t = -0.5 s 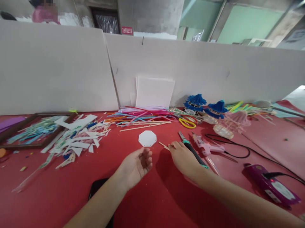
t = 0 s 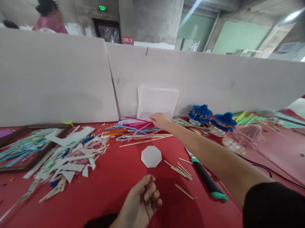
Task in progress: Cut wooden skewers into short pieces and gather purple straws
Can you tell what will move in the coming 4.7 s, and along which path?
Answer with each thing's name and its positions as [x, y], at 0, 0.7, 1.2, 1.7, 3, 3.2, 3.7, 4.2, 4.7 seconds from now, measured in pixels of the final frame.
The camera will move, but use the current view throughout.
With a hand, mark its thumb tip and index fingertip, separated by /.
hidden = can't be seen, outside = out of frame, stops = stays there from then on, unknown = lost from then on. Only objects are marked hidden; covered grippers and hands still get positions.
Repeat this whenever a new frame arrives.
bundle of pale lilac straws: [138, 121] [143, 116] [146, 113] [146, 112] [122, 188] [125, 186] [127, 184] [130, 182] [124, 179]
left hand: [149, 176]/[152, 181] [150, 177]/[152, 182] [149, 177]/[151, 181] [149, 177]/[151, 181] [128, 167]/[135, 164] [129, 166]/[139, 164] [129, 166]/[141, 168] [132, 164]/[138, 173] [125, 167]/[130, 171]
right hand: [151, 120]/[148, 120] [143, 120]/[143, 116] [146, 117]/[145, 116] [148, 114]/[147, 114] [139, 196]/[135, 189] [143, 124]/[140, 125] [143, 121]/[144, 119] [148, 106]/[145, 105] [140, 180]/[143, 175]

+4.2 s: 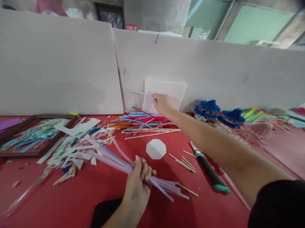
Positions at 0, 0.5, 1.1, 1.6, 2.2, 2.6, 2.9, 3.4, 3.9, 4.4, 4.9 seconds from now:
bundle of pale lilac straws: [137, 172] [130, 169] [137, 176] [137, 174] [137, 173] [138, 172] [137, 168] [135, 179] [142, 183] [141, 181] [140, 180]
left hand: [139, 155]/[145, 164] [132, 157]/[137, 161] [144, 159]/[139, 179] [142, 160]/[140, 174] [142, 159]/[142, 169] [139, 158]/[141, 159] [139, 159]/[140, 157] unknown
right hand: [154, 99]/[151, 98] [148, 170]/[150, 166] [181, 146]/[182, 147] [155, 115]/[155, 112] [156, 102]/[156, 103] [155, 111]/[154, 112] [151, 173]/[151, 175] [151, 191]/[145, 176] [160, 124]/[158, 125] [156, 116]/[151, 114] [124, 197]/[128, 160]

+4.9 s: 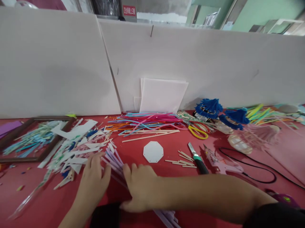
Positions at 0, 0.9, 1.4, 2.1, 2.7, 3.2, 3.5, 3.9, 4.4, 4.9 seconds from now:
bundle of pale lilac straws: [136, 187] [158, 183] [158, 186] [160, 190] [146, 192] stops
light blue straw: hidden [150, 177] [149, 180] [149, 182] [132, 175] [145, 114] hidden hidden hidden hidden
left hand: [108, 163]/[108, 154] [120, 161]/[123, 151] [126, 153]/[128, 151] [134, 162]/[131, 158] [111, 157]/[105, 157] [129, 144]/[129, 142] [140, 132]/[140, 129] [120, 123]/[121, 120] [118, 123]/[118, 120] [120, 124]/[121, 120]
right hand: [120, 203]/[124, 165] [156, 184]/[149, 168] [151, 185]/[151, 180] [150, 179]/[149, 179] [153, 178]/[147, 175] [156, 119]/[152, 117] [159, 108]/[156, 107] [146, 125]/[146, 125] [145, 124]/[146, 122] [154, 118]/[152, 116]

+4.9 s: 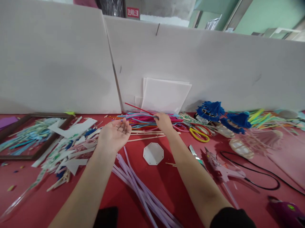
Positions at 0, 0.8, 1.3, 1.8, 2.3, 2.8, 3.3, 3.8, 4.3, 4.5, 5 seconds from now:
left hand: [121, 123]/[122, 119] [151, 143]/[150, 132] [151, 130]/[149, 126] [136, 127]/[139, 122] [140, 125]/[139, 119] [137, 128]/[137, 123] [138, 128]/[138, 124] [137, 128]/[138, 125] [132, 128]/[136, 126] [133, 130]/[136, 128] [133, 131]/[136, 127]
right hand: [155, 119]/[153, 117] [151, 123]/[148, 123] [152, 112]/[149, 111] [144, 119]/[141, 114] [149, 113]/[147, 107] [150, 114]/[146, 112] [147, 116]/[145, 115] [141, 120]/[140, 120] [140, 126]/[141, 129] [136, 124]/[138, 126] [131, 127]/[133, 126]

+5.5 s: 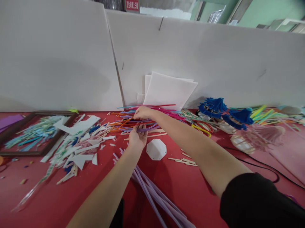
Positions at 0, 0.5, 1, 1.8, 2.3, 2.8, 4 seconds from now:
right hand: [136, 119]/[135, 120] [138, 118]/[139, 117] [146, 123]/[143, 124] [144, 120]/[145, 118] [142, 120]/[145, 119] [143, 111]/[143, 112] [147, 118]/[145, 116]

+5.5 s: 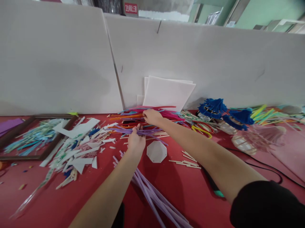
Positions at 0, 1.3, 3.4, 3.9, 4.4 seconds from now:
bunch of darker purple straws: [140, 132] [140, 132] [141, 129] [135, 124] [127, 121]
left hand: [134, 128]/[136, 126] [135, 129]/[135, 126] [134, 120]/[136, 119] [140, 122]/[134, 112] [130, 118]/[127, 111]
right hand: [142, 117]/[143, 117] [149, 97]/[146, 97] [150, 119]/[147, 119] [152, 121]/[148, 122] [149, 121]/[148, 121]

